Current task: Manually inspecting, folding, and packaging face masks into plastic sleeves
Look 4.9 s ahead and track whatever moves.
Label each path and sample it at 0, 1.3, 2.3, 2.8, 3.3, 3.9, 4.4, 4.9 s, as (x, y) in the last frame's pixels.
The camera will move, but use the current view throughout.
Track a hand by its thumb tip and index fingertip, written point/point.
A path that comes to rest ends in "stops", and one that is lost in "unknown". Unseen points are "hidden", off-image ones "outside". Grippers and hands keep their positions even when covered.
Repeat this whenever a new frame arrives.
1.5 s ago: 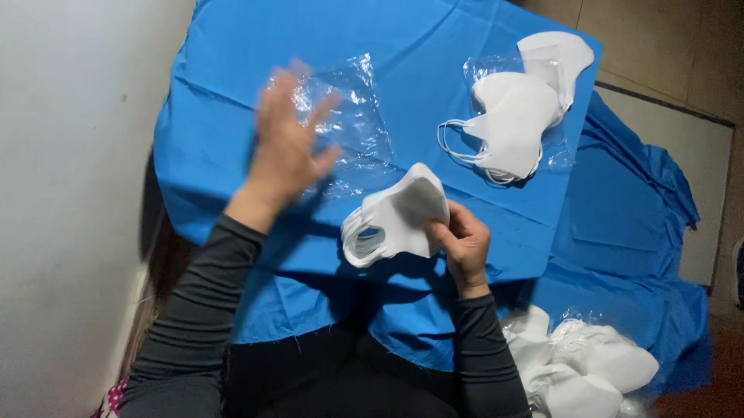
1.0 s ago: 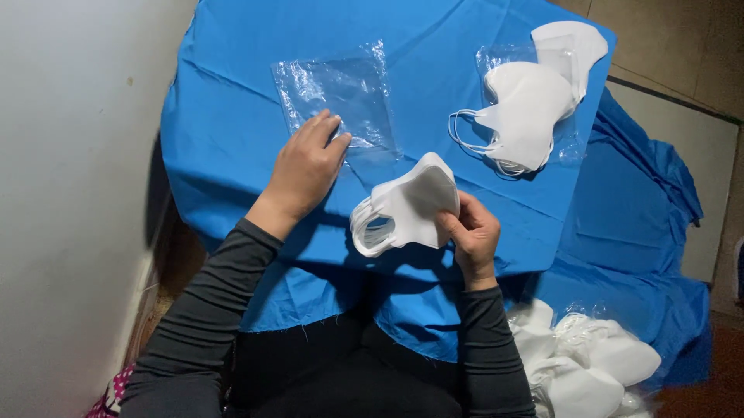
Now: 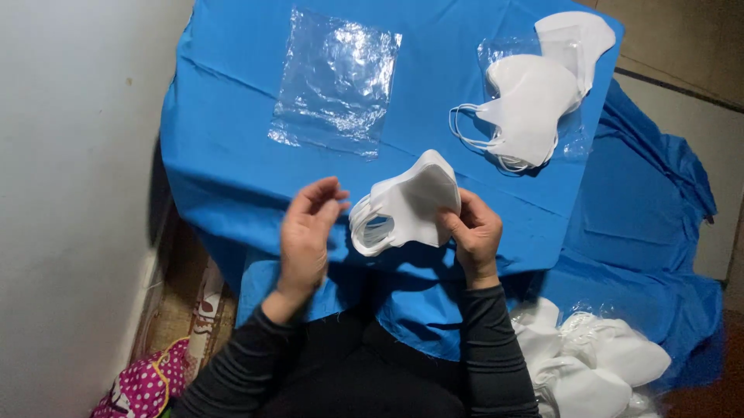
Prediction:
stack of white face masks: (409, 206) (375, 192) (370, 188) (378, 174) (371, 171) (368, 168) (369, 160) (372, 157)
clear plastic sleeve: (336, 84) (372, 102) (386, 84) (385, 94) (371, 102) (367, 105) stops
left hand: (335, 205)/(331, 179) (367, 140)/(367, 138) (375, 130)/(371, 142) (369, 149)/(326, 105) (364, 155)/(348, 136) (367, 149)/(346, 135) (341, 170)/(335, 139) (336, 166)/(334, 131)
right hand: (442, 210)/(448, 194) (394, 184)/(396, 157) (393, 177)/(386, 152) (400, 165)/(405, 143) (382, 198)/(397, 140) (403, 173)/(366, 148) (401, 157)/(373, 139) (408, 161)/(376, 135)

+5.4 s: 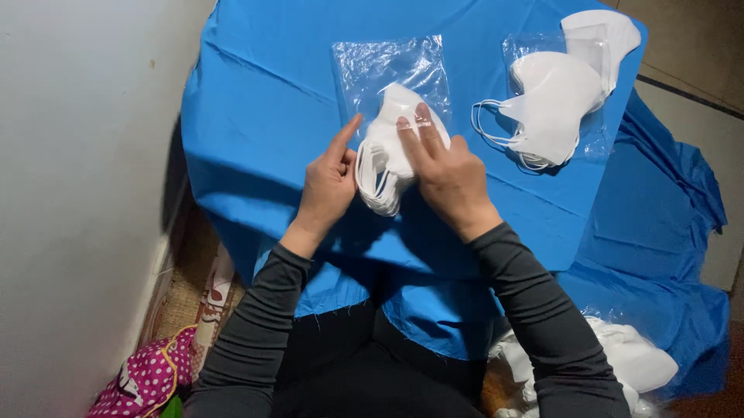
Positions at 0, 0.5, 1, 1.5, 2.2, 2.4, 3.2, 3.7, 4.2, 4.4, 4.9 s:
stack of white face masks: (399, 139) (401, 103) (387, 87) (384, 78) (384, 81) (385, 82) (392, 85) (387, 91) (396, 106) (400, 121) (400, 118)
clear plastic sleeve: (391, 93) (382, 89) (374, 91) (374, 87) (376, 88) (378, 90) (383, 96) (381, 100) (390, 115) (393, 128) (394, 121)
left hand: (358, 158)/(356, 120) (354, 164)/(359, 118) (356, 160)/(355, 115) (339, 155)/(342, 135) (378, 138)/(343, 89) (370, 164)/(353, 128) (388, 112)/(403, 79) (386, 134)/(397, 100) (369, 142)/(372, 144) (378, 158)/(378, 162) (372, 163)/(373, 158)
right hand: (432, 148)/(402, 121) (410, 120)/(392, 85) (388, 114)/(375, 74) (389, 146)/(378, 101) (382, 138)/(395, 107) (391, 153)/(401, 112) (381, 191)/(382, 163) (403, 187)/(401, 154) (420, 204)/(406, 173) (418, 204)/(407, 184) (426, 165)/(426, 163)

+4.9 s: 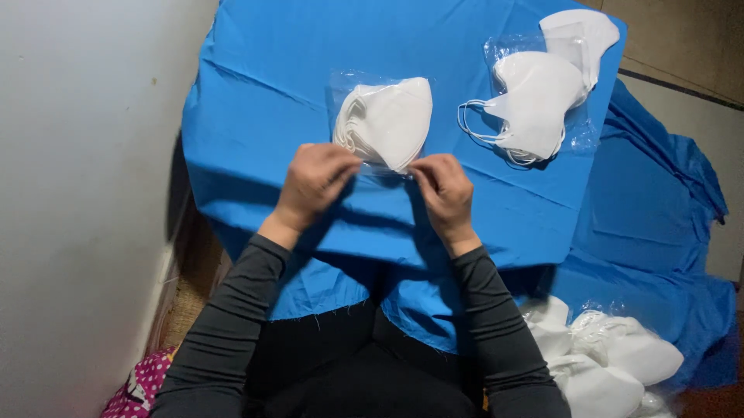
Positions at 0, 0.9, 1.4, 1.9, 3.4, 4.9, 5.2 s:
stack of white face masks: (385, 122) (385, 136) (581, 297) outside stops
clear plastic sleeve: (379, 125) (382, 139) (578, 300) outside stops
thick stack of white face masks: (534, 103) (534, 103) (534, 103) (534, 103) (534, 103) (497, 82) (512, 91)
clear plastic sleeve: (539, 94) (539, 94) (539, 94) (539, 94) (539, 94) (497, 92) (533, 81)
single white face mask: hidden hidden hidden hidden (472, 201) (441, 184) (441, 184)
left hand: (358, 166)/(360, 162) (373, 172)/(360, 141) (451, 316)/(459, 247) (383, 172)/(393, 154) (457, 209)/(477, 173) (494, 44)/(481, 53) (531, 66)/(536, 44)
right hand: (412, 166)/(412, 164) (418, 175)/(423, 156) (592, 321)/(629, 290) outside (485, 202)/(517, 145) (515, 130)/(557, 96) (520, 127)/(589, 96)

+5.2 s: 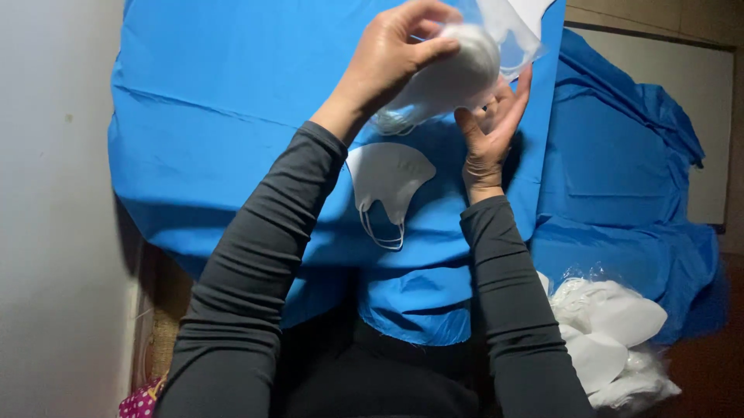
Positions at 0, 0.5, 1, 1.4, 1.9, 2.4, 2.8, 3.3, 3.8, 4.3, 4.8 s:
thick stack of white face masks: (444, 74) (465, 90) (460, 94) (452, 97) (472, 121) (465, 142) (454, 135) (455, 139) (455, 139) (455, 139) (454, 151)
clear plastic sleeve: (465, 60) (520, 58) (537, 23) (249, 113) (255, 139) stops
thin stack of white face masks: (520, 16) (520, 16) (520, 16) (520, 16) (520, 16) (520, 16) (520, 16) outside (509, 7) (501, 97) (459, 138)
single white face mask: (388, 178) (388, 178) (388, 178) (388, 178) (398, 181) (328, 113) (461, 115) (460, 128) (460, 128) hidden hidden
left hand: (458, 45)/(458, 22) (515, 18)/(509, 16) (437, 6)/(461, 19) (181, 51)/(177, 43) (367, 171)/(375, 158) (324, 150)/(325, 116) (487, 148)/(479, 140) (438, 202)/(433, 154) (433, 196)/(431, 150) (429, 192)/(399, 135) (406, 155)/(408, 111)
right hand: (460, 112)/(528, 68) (465, 109)/(544, 71) (460, 107)/(506, 66) (481, 104)/(520, 68) (503, 121)/(540, 94) (493, 144)/(529, 115) (489, 131)/(512, 97) (557, 3)/outside (539, 33)/outside (507, 112)/(509, 101) (496, 154)/(513, 131)

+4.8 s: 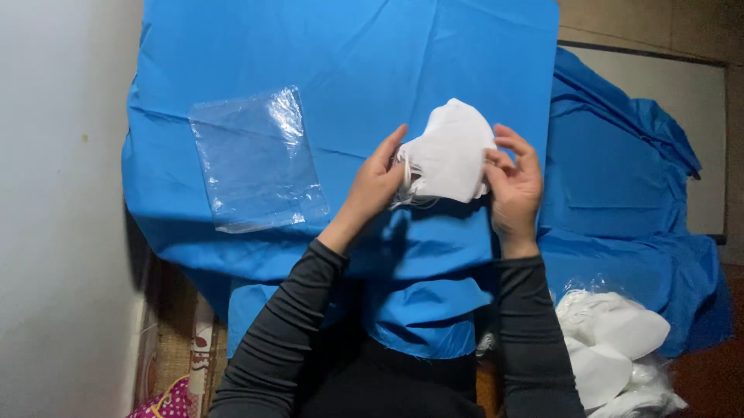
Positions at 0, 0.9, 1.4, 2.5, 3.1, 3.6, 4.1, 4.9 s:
thick stack of white face masks: (446, 160) (454, 142) (478, 133) stops
clear plastic sleeve: (258, 160) (258, 160) (217, 139) (203, 135) stops
thin stack of white face masks: (449, 149) (457, 133) (482, 124) stops
single white face mask: hidden hidden hidden (502, 117) (502, 117) (429, 158) (362, 143) (358, 142)
left hand: (399, 166)/(400, 123) (368, 178)/(376, 140) (276, 180)/(282, 145) (310, 160)/(318, 148) (303, 160)/(313, 144) (330, 175)/(306, 128) (314, 147)/(313, 121) (298, 149)/(306, 133)
right hand: (487, 162)/(502, 140) (483, 172)/(462, 137) (503, 140)/(531, 108) (491, 133)/(532, 117) (526, 134)/(533, 120) (471, 169)/(472, 162) (398, 150)/(406, 117) (398, 148)/(392, 131)

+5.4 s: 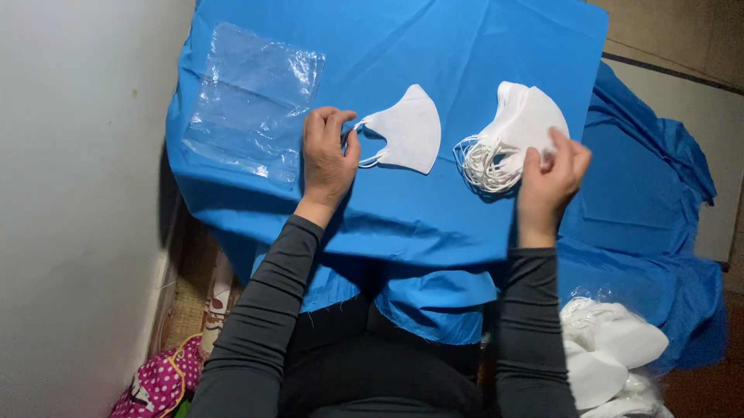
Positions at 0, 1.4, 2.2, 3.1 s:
single white face mask: hidden (540, 123) (417, 127) (408, 126)
left hand: (351, 131)/(354, 117) (348, 129)/(354, 116) (365, 128)/(363, 96) (360, 131)/(356, 112)
right hand: (529, 152)/(549, 132) (541, 143)/(573, 112) (447, 140)/(459, 105) (525, 138)/(551, 109)

